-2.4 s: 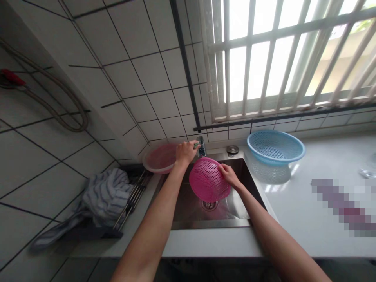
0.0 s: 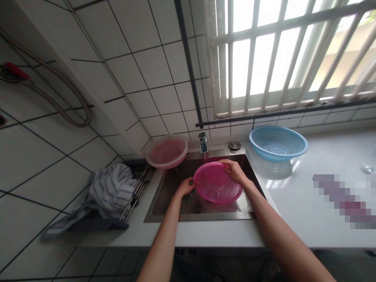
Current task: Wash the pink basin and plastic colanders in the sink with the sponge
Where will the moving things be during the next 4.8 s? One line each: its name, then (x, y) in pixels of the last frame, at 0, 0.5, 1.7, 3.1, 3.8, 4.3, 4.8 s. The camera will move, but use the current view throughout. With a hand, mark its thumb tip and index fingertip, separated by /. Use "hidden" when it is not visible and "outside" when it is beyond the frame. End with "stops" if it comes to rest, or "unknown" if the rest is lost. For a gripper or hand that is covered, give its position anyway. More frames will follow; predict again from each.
pink plastic colander: (217, 183) (210, 176) (209, 175) (212, 178) (209, 179) stops
left hand: (199, 184)/(198, 181) (191, 180)/(192, 183) (192, 183)/(194, 176) (198, 181)/(190, 171) (195, 177)/(195, 176) (192, 179)/(193, 179) (193, 179)/(193, 179)
right hand: (223, 168)/(216, 163) (224, 174)/(223, 161) (223, 172)/(223, 165) (226, 171)/(225, 166) (225, 172)/(222, 164) (220, 172)/(216, 163) (208, 153)/(208, 136)

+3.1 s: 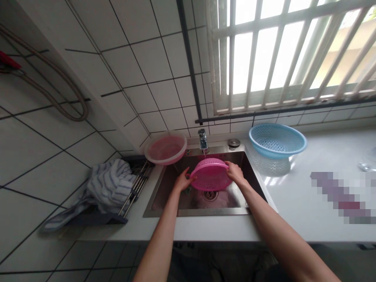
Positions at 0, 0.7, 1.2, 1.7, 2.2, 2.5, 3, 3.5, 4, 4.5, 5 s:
pink plastic colander: (211, 175) (208, 175) (206, 176) (208, 177) (206, 178) (211, 172) (214, 167) (211, 173) (207, 178) (209, 180) (214, 182)
green sponge cloth: hidden (189, 190) hidden hidden hidden (190, 197) (202, 197) (213, 175) (233, 171) (231, 169) (223, 170)
left hand: (197, 177)/(189, 168) (194, 173)/(194, 173) (191, 175)/(192, 175) (191, 175)/(192, 175) (192, 174)/(193, 174) (201, 175)/(200, 181) (200, 174)/(207, 179) unknown
right hand: (225, 168)/(224, 163) (224, 169)/(221, 161) (219, 169)/(215, 160) (207, 149)/(208, 132) (206, 150)/(202, 140) (210, 185)/(209, 183) (204, 195)/(196, 190) (216, 167)/(214, 164) (231, 157)/(233, 163) (228, 157)/(229, 164) (218, 172)/(221, 173)

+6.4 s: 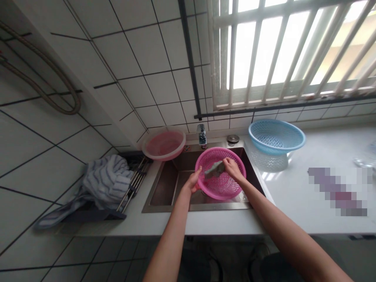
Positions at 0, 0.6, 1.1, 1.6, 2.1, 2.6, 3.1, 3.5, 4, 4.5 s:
green sponge cloth: (214, 170) (212, 179) (212, 182) (210, 177) (209, 164) (203, 181) (202, 180) (205, 167) (203, 176) (207, 165)
left hand: (202, 167)/(208, 170) (206, 167)/(211, 171) (206, 167)/(212, 170) (208, 165)/(214, 171) (209, 166)/(209, 162) (201, 162)/(208, 165) (200, 162)/(208, 166) unknown
right hand: (222, 161)/(223, 166) (213, 183)/(211, 179) (209, 185)/(208, 181) (208, 178)/(208, 173) (207, 159)/(207, 163) (201, 181)/(200, 179) (201, 182)/(201, 180) (204, 168)/(205, 168) (203, 177)/(203, 175) (206, 168)/(206, 168)

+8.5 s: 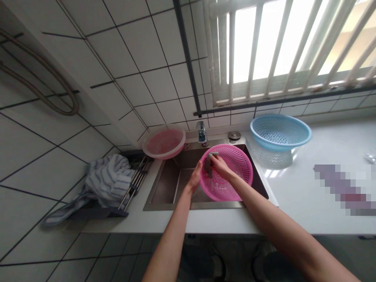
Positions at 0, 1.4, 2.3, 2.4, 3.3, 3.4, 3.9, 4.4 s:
green sponge cloth: (209, 162) (207, 165) (208, 159) (212, 158) (203, 170) (202, 175) (206, 163) (213, 158)
left hand: (201, 162)/(206, 159) (201, 163)/(209, 162) (211, 171)/(210, 161) (214, 175)/(212, 161) (200, 162)/(203, 160) unknown
right hand: (207, 158)/(207, 160) (204, 166)/(206, 165) (206, 161)/(206, 161) (209, 157)/(210, 157) (201, 175)/(201, 173) (201, 174)/(202, 173) (204, 166)/(205, 166) (210, 157)/(212, 158)

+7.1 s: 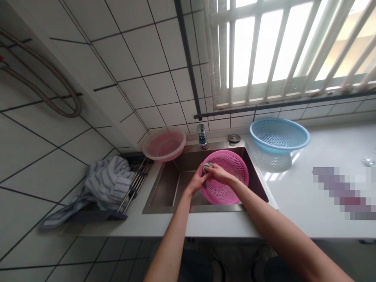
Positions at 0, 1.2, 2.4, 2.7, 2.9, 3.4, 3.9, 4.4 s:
pink plastic colander: (224, 177) hidden (224, 177) (223, 174) (223, 176) (220, 172) (215, 170) (219, 177)
green sponge cloth: (207, 168) (214, 162) (210, 167) (207, 168) (212, 163) (211, 168) (219, 172) (210, 163)
right hand: (205, 167)/(208, 170) (212, 160)/(214, 161) (211, 168)/(210, 170) (209, 170)/(209, 171) (211, 167)/(211, 169) (209, 169)/(211, 173) (218, 170)/(221, 172) (215, 164)/(213, 166)

